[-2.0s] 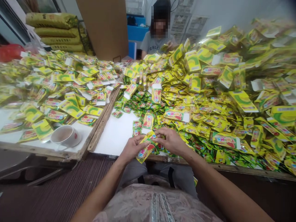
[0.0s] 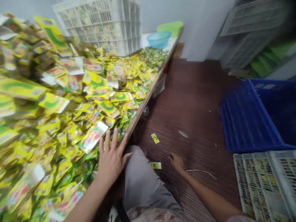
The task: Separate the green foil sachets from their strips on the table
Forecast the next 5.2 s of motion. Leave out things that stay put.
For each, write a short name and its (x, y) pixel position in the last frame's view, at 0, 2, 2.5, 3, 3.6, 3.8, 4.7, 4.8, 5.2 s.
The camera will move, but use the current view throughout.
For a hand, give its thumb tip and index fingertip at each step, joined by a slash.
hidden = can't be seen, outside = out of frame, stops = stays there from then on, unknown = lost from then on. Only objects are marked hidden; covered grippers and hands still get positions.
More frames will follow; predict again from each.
yellow carton with green swirl: (155, 138) (158, 124) (156, 129) (153, 141) hidden hidden hidden hidden hidden
yellow carton with green swirl: (156, 165) hidden hidden (162, 136) outside outside outside stops
right hand: (170, 156)/(167, 157) (157, 136)/(156, 133) unknown

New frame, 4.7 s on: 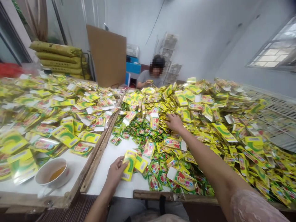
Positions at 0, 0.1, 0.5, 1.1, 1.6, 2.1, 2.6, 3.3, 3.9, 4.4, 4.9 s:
yellow carton with green swirl: (129, 166) (132, 167) (127, 164) (133, 157) (130, 164) (127, 163) (125, 163) (128, 168) (127, 172) (82, 123) (80, 139)
yellow carton with watermelon print: (154, 121) (154, 121) (154, 121) (154, 121) (154, 121) (154, 121) (154, 121) (154, 121) (154, 121) (155, 120) (148, 122)
yellow foil sachet: hidden (170, 118) (146, 142) (141, 146) (138, 148) hidden hidden hidden hidden hidden hidden
green foil sachet: hidden hidden hidden hidden hidden (143, 133) (136, 139) (134, 152) hidden hidden hidden
left hand: (131, 161)/(128, 158) (132, 162)/(129, 160) (128, 158)/(125, 156) (136, 162)/(132, 156) (133, 159)/(131, 153) (130, 157)/(128, 149) (127, 155)/(124, 149) (130, 160)/(129, 151) (132, 160)/(130, 154) (101, 126)/(85, 120) (128, 142)/(125, 141)
right hand: (167, 119)/(167, 114) (167, 118)/(166, 117) (146, 143)/(144, 139) (139, 147)/(138, 148) (137, 148)/(139, 151) (142, 137)/(141, 134) (138, 137)/(138, 136) (133, 153)/(137, 154) (133, 157)/(132, 155) (148, 127)/(151, 120) (149, 126)/(151, 123)

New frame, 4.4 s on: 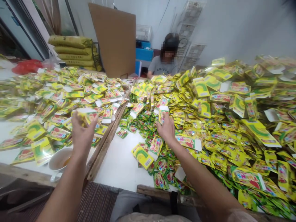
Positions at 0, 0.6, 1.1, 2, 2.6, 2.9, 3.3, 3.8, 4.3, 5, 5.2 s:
yellow carton with green swirl: (86, 117) (85, 133) stops
yellow carton with watermelon print: (163, 115) (156, 117) (130, 140) (130, 140) (130, 140) (130, 140) (130, 140) (130, 140) (129, 139) (129, 152) (132, 154)
green foil sachet: hidden hidden (153, 130) (139, 153) (141, 146) (138, 145) (137, 151) (138, 153) (145, 148) (143, 139) (144, 144)
yellow foil sachet: hidden hidden hidden hidden (179, 118) (174, 121) (146, 149) (141, 151) (149, 144) (147, 135) (146, 139)
left hand: (102, 121)/(87, 115) (132, 138)/(129, 136) unknown
right hand: (156, 123)/(159, 115) (157, 121)/(159, 118) (154, 131)/(151, 129) (142, 151)/(144, 155) (181, 121)/(178, 121) (176, 119)/(175, 122) (151, 143)/(146, 145) (146, 147)/(141, 146) (145, 147)/(147, 146) (145, 137)/(147, 140) (145, 142)/(148, 145)

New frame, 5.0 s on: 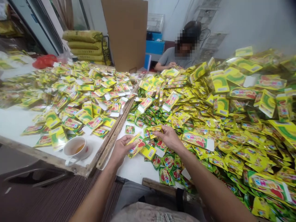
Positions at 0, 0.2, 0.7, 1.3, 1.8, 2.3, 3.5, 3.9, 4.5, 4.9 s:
yellow carton with green swirl: (148, 151) (148, 151) (148, 151) (148, 151) (148, 151) (148, 151) (148, 151) (147, 150) (140, 150) (138, 143)
yellow carton with watermelon print: (136, 146) (139, 147) (139, 149) (142, 150) (141, 152) (143, 153) (113, 111) hidden hidden hidden
yellow foil sachet: (154, 129) (154, 134) (149, 137) (152, 138) hidden hidden hidden hidden hidden hidden
yellow foil sachet: hidden hidden hidden hidden hidden hidden hidden (167, 126) (152, 146) (151, 146)
left hand: (138, 142)/(135, 139) (139, 143)/(136, 141) (140, 145)/(138, 142) (143, 148)/(142, 142) (144, 149)/(144, 142) (145, 150)/(144, 143) (118, 114)/(101, 104) (144, 157)/(148, 142) (140, 153)/(137, 145) (138, 144)/(131, 143)
right hand: (152, 132)/(155, 135) (152, 137)/(155, 140) (148, 140)/(147, 141) (151, 138)/(155, 144) (150, 139)/(148, 138) (151, 144)/(152, 144) (177, 124)/(168, 115) (166, 126)/(167, 127) (148, 148)/(149, 145) (148, 145)/(150, 144)

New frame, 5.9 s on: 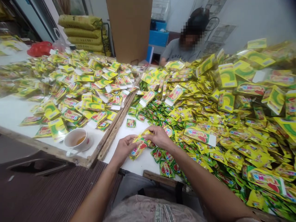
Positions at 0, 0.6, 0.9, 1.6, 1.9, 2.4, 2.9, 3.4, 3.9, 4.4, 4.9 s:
yellow carton with green swirl: (138, 148) (133, 145) (133, 148) (136, 155) (136, 150) (136, 152) (95, 104) (104, 116) stops
yellow carton with watermelon print: (167, 131) (167, 131) (167, 131) (167, 131) (167, 131) (167, 131) (163, 139) (134, 144) (136, 153) stops
green foil sachet: hidden (151, 129) (146, 134) (145, 146) (144, 137) hidden hidden hidden hidden hidden hidden
green foil sachet: hidden hidden hidden hidden hidden hidden hidden (155, 124) (148, 133) (150, 131) (139, 134)
left hand: (141, 143)/(138, 138) (134, 141)/(130, 138) (136, 143)/(132, 139) (140, 147)/(141, 142) (138, 143)/(139, 138) (141, 141)/(140, 137) (118, 111)/(98, 99) (139, 140)/(134, 138) (149, 134)/(145, 130) (152, 134)/(148, 131) (144, 133)/(140, 132)
right hand: (142, 135)/(145, 137) (148, 135)/(150, 132) (145, 133)/(144, 131) (146, 146)/(141, 137) (147, 138)/(146, 127) (142, 146)/(141, 130) (171, 138)/(160, 130) (153, 127)/(154, 126) (152, 130)/(154, 130) (150, 134)/(151, 130) (169, 121)/(169, 117)

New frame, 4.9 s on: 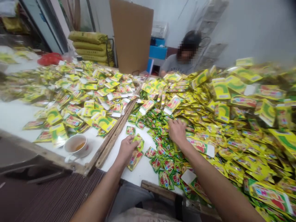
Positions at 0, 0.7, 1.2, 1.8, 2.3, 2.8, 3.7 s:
yellow carton with watermelon print: (135, 160) (135, 160) (135, 160) (136, 158) (137, 159) (138, 157) (141, 159)
green foil sachet: (138, 142) (140, 152) (140, 153) (150, 146) (148, 151) hidden hidden
yellow foil sachet: (172, 122) (145, 148) (144, 148) (153, 142) (150, 146) (147, 145) hidden
left hand: (142, 141)/(138, 140) (145, 148)/(142, 146) (143, 149)/(139, 143) (138, 157)/(130, 152) (142, 156)/(138, 152) (142, 152)/(140, 148) (146, 153)/(145, 149)
right hand: (168, 129)/(167, 125) (146, 146)/(147, 141) (142, 148)/(144, 149) (151, 142)/(151, 140) (148, 148)/(149, 144) (147, 145)/(145, 139) (149, 150)/(148, 144)

